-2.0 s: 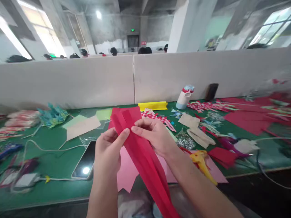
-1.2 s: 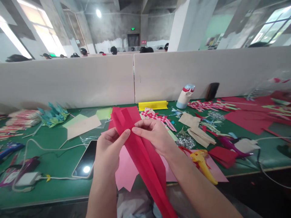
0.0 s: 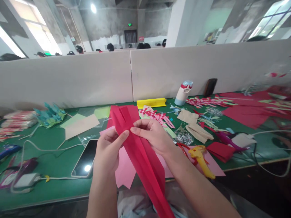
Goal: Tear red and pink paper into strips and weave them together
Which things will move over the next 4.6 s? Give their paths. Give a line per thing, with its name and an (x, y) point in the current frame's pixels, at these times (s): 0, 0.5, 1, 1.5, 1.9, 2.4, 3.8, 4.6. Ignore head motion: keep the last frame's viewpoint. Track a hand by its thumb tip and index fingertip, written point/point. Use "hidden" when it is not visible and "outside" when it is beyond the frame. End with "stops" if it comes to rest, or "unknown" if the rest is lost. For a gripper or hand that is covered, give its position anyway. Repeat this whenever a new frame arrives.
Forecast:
pleated red paper sheet: (141, 154) (142, 156) (141, 154) (141, 154) (141, 153) (140, 154) (137, 149) (136, 148)
narrow red paper strip: hidden hidden (126, 115) (130, 115) (125, 114) (127, 112) (126, 122) (124, 112)

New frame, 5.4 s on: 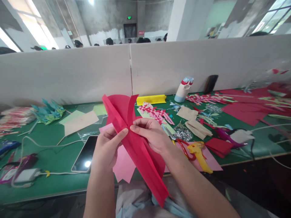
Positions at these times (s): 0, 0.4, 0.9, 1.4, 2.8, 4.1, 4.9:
pleated red paper sheet: (135, 144) (135, 142) (134, 141) (133, 141) (130, 138) stops
narrow red paper strip: (131, 107) (124, 128) (133, 109) (126, 111) (140, 125) (138, 138) (140, 135)

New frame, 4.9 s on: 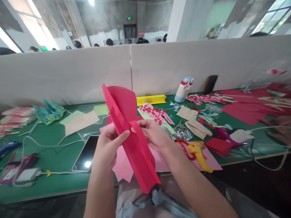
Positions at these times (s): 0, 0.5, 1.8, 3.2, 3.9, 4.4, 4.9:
pleated red paper sheet: (130, 136) (128, 134) (126, 126) (127, 124) (126, 121) (124, 118) (123, 116)
narrow red paper strip: (140, 134) (160, 125) (145, 135) (144, 139) (143, 140) (143, 139) (150, 133)

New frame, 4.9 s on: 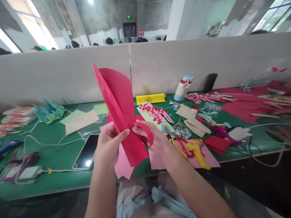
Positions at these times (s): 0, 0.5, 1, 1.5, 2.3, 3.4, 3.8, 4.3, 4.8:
pleated red paper sheet: (122, 114) (121, 112) (120, 111) (119, 109) (118, 107) (117, 103) (118, 104) (115, 102) (115, 100)
narrow red paper strip: (148, 131) (142, 135) (139, 143) (145, 138) (142, 145) (148, 147) (141, 151) (143, 145) (149, 147)
left hand: (131, 128)/(128, 122) (131, 129)/(128, 123) (130, 130)/(127, 123) (131, 130)/(128, 124) (130, 129)/(126, 123) (132, 132)/(128, 124) (133, 132)/(128, 125) (131, 132)/(126, 125) (133, 133)/(128, 126)

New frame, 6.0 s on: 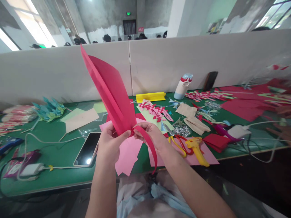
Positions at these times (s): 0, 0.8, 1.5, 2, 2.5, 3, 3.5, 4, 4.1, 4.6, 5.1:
pleated red paper sheet: (112, 93) (112, 96) (133, 139) stops
narrow red paper strip: (151, 144) (156, 146) (152, 148) (136, 127) (138, 123) (141, 127) (138, 130) (141, 128) (143, 124) (136, 142) (137, 141)
left hand: (133, 131)/(127, 123) (130, 129)/(123, 122) (126, 154)/(122, 148) (129, 131)/(126, 128) (135, 133)/(138, 135) (134, 142)/(138, 146) (138, 150)/(133, 154) (130, 147)/(132, 154) (131, 146)/(135, 150) (136, 140)/(142, 141) (138, 139)/(141, 141)
right hand: (133, 130)/(134, 130) (138, 128)/(140, 128) (154, 118)/(156, 120) (146, 117)/(148, 119) (149, 113)/(150, 113) (156, 115)/(160, 111) (156, 110)/(156, 109) (159, 108)/(157, 108) (158, 107)/(156, 107) (142, 137)/(138, 138) (146, 137)/(137, 137)

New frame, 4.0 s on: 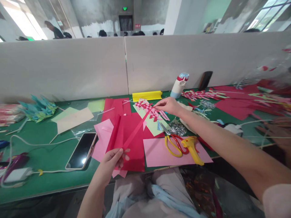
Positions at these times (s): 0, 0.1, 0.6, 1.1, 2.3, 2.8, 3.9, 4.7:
narrow red paper strip: (137, 128) (139, 124) (132, 144) (132, 143) (131, 144) (130, 144) (126, 142) (132, 137)
left hand: (125, 149)/(128, 156) (126, 147)/(131, 151) (132, 141)/(138, 142) (133, 141)/(137, 142) (129, 140)/(128, 143) (129, 138)/(129, 141) (117, 131)/(117, 132) (120, 127)/(119, 127)
right hand: (155, 108)/(154, 107) (155, 107)/(152, 107) (138, 138)/(133, 139) (142, 139)/(132, 139) (130, 148)/(133, 151) (130, 147)/(134, 151) (133, 149)/(134, 152) (141, 143)/(145, 147)

